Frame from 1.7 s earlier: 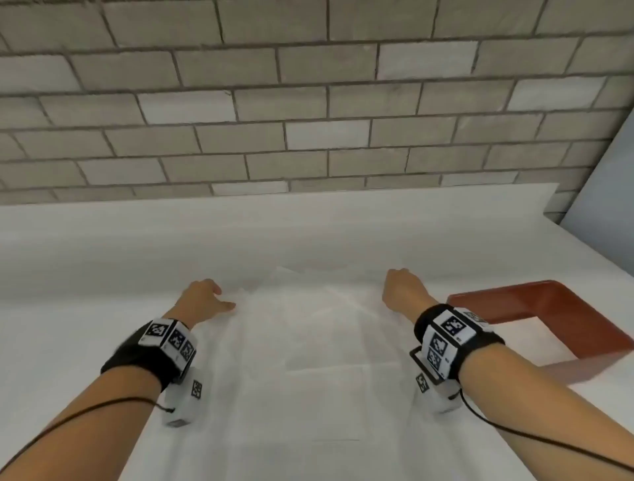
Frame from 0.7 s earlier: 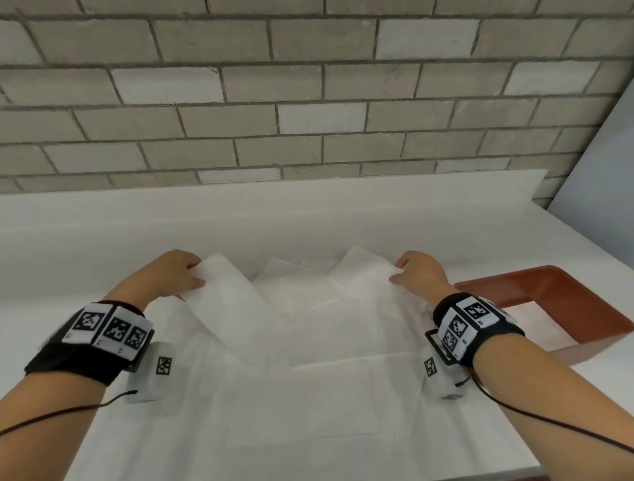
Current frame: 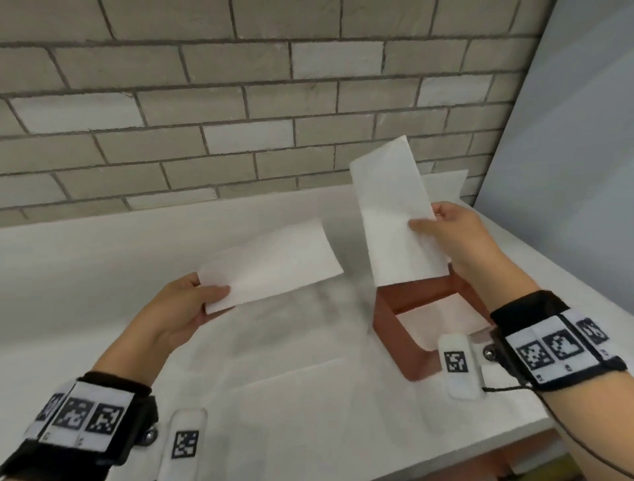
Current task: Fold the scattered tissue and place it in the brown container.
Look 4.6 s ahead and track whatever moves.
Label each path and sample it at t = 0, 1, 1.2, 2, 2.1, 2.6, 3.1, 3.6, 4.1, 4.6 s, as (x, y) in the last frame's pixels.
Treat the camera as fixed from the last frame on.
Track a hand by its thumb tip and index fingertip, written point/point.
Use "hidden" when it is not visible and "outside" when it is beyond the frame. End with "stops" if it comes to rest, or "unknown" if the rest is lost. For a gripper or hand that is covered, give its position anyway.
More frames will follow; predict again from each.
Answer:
white folded tissue: (270, 264) (450, 313) (452, 316) hidden hidden hidden hidden hidden hidden hidden
white folded tissue: (398, 213) (550, 211) (538, 207) (437, 308) (435, 313) (441, 317) (441, 319) (433, 317) (454, 329) (455, 329)
left hand: (227, 288)/(232, 273) (436, 312)/(414, 286) (431, 318)/(408, 290) (383, 293)/(374, 275) stops
right hand: (410, 219)/(414, 213) (550, 217)/(545, 212) (541, 215)/(536, 210) (446, 307)/(427, 310) (445, 312)/(427, 315) (443, 339)/(431, 322) (444, 335)/(427, 340) (442, 341)/(432, 349) (413, 349)/(400, 348) (406, 348)/(396, 346)

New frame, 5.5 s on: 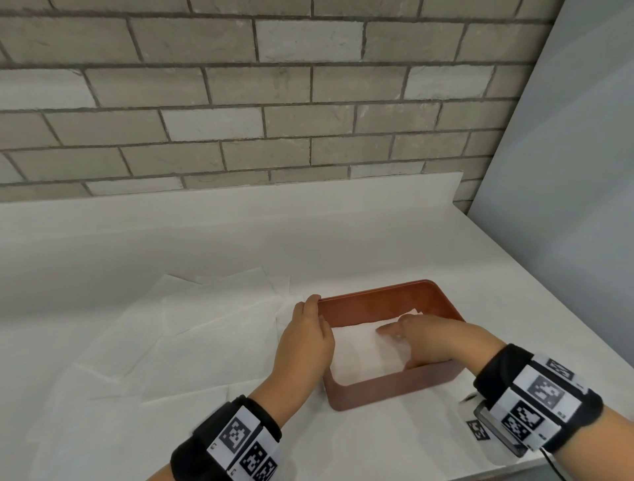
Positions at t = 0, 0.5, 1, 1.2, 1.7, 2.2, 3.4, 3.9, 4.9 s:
white folded tissue: (218, 300) (218, 300) (218, 300) (218, 300) (218, 300) (218, 300) (202, 290) (192, 292) (194, 273)
white folded tissue: hidden hidden hidden hidden (225, 357) (225, 357) (206, 360) (217, 356) (280, 297)
left hand: (319, 308)/(318, 285) (320, 308)/(317, 284) (325, 305)/(323, 284) (329, 303)/(315, 284) (188, 306)/(179, 310) (200, 298)/(194, 282) (178, 264)/(181, 264) (161, 273)/(160, 275) (176, 265)/(182, 264)
right hand: (404, 369)/(377, 324) (398, 368)/(379, 327) (380, 367)/(344, 335) (376, 369)/(351, 329) (261, 328)/(263, 330) (238, 335)/(241, 321) (234, 325)/(234, 322) (235, 328)/(239, 321) (317, 282)/(318, 282)

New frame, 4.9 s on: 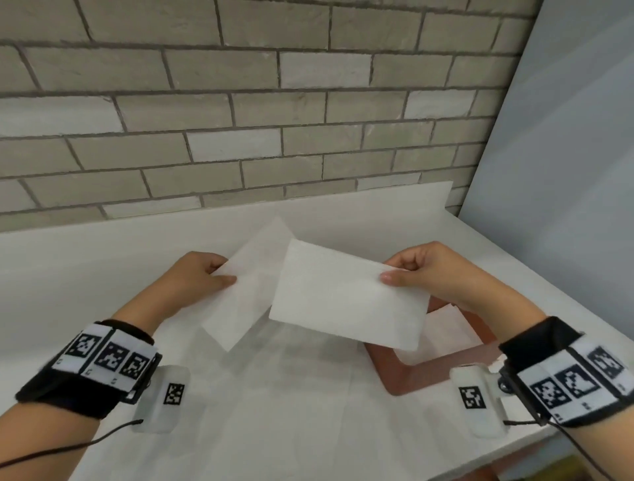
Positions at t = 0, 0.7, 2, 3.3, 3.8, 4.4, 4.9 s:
white folded tissue: (250, 283) (331, 271) (439, 248) (443, 329) (434, 334) stops
white folded tissue: (349, 295) (421, 272) (445, 334) hidden hidden hidden hidden
left hand: (235, 276)/(240, 275) (307, 268)/(311, 264) (402, 263)/(410, 255) (435, 351)/(433, 339) (442, 332)/(438, 323) (177, 327)/(164, 335) (178, 335)/(146, 325)
right hand: (382, 278)/(379, 279) (457, 276)/(450, 275) (493, 266)/(489, 261) (485, 287)/(472, 284) (485, 283)/(477, 273) (314, 306)/(312, 311) (255, 335)/(245, 327)

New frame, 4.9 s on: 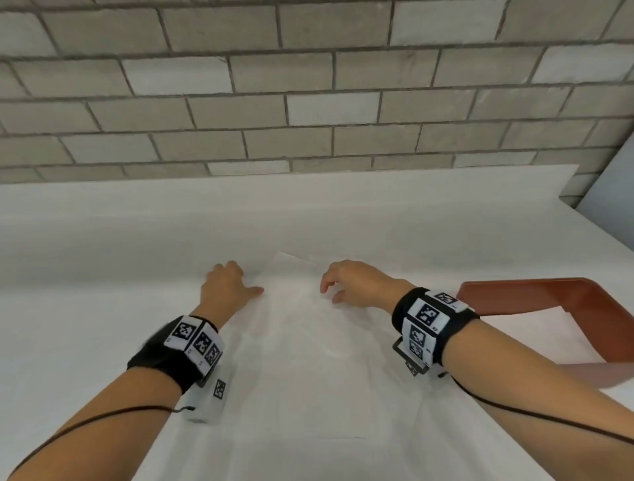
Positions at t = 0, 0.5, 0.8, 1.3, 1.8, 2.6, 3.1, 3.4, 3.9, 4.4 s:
white folded tissue: (272, 298) (277, 284) (278, 287) (275, 292) (272, 289) (289, 241) (393, 229) (437, 231) (520, 252) (538, 333)
white folded tissue: (337, 319) (335, 320) (341, 320) (350, 312) (358, 302) (399, 249) (551, 292) (523, 340) (535, 344) hidden
left hand: (265, 288)/(239, 274) (280, 302)/(270, 291) (268, 287)/(266, 292) (271, 285)/(263, 295) (270, 292)/(252, 278) (277, 228)/(275, 227) (387, 214)/(388, 215) (430, 219)/(432, 220) (517, 230)/(514, 232) (532, 306)/(530, 304)
right hand: (334, 301)/(325, 292) (329, 314)/(321, 299) (324, 303)/(319, 300) (336, 298)/(337, 295) (357, 291)/(349, 289) (414, 229)/(410, 226) (549, 320)/(529, 312) (528, 340)/(512, 338) (547, 358)/(521, 336) outside/(622, 282)

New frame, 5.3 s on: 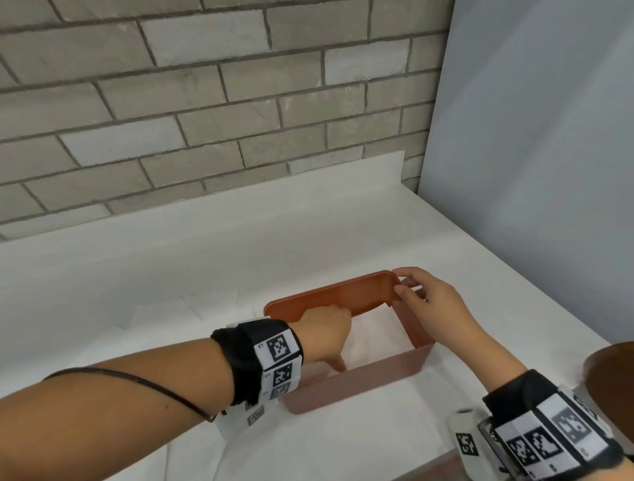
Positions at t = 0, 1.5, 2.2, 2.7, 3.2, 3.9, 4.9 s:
white folded tissue: (363, 340) (369, 341) (364, 342) (372, 333) (340, 351) stops
left hand: (343, 369)/(339, 326) (350, 338)/(358, 319) (351, 319)/(347, 313) (379, 362)/(396, 346) (368, 334)/(392, 321) (77, 414)/(69, 419) (110, 428)/(129, 392)
right hand: (398, 285)/(390, 271) (398, 285)/(391, 269) (399, 285)/(392, 270) (400, 286)/(392, 271) (399, 286)/(393, 271) (158, 381)/(153, 390) (92, 473)/(104, 440)

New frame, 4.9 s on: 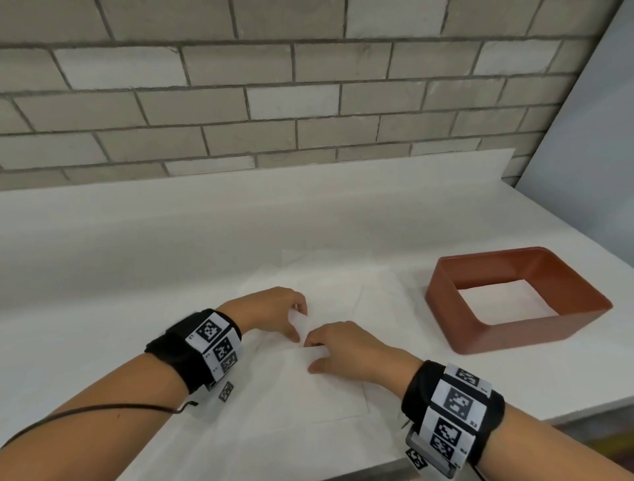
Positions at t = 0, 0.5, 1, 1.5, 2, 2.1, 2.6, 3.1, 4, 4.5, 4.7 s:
white folded tissue: (301, 325) (270, 321) (271, 279) (363, 225) (432, 234) (434, 232) (453, 245) (519, 269) (522, 301) (519, 300) (517, 301)
white folded tissue: (312, 372) (348, 345) (389, 309) (507, 277) (512, 304) (510, 304) (508, 309) (519, 311) hidden hidden hidden
left hand: (299, 339)/(305, 315) (291, 303)/(287, 296) (247, 253)/(239, 247) (330, 211)/(326, 215) (398, 222)/(401, 219) (400, 222)/(403, 221) (418, 237)/(421, 230) (481, 264)/(477, 253) (488, 303)/(479, 287) (479, 298)/(471, 275) (478, 303)/(471, 268)
right hand: (306, 366)/(300, 346) (368, 335)/(364, 313) (418, 290)/(414, 287) (517, 258)/(512, 256) (503, 285)/(496, 282) (502, 286)/(495, 282) (504, 291)/(493, 276) (554, 251)/(544, 246) (553, 255)/(541, 248) (553, 258)/(547, 239) (540, 267)/(529, 254)

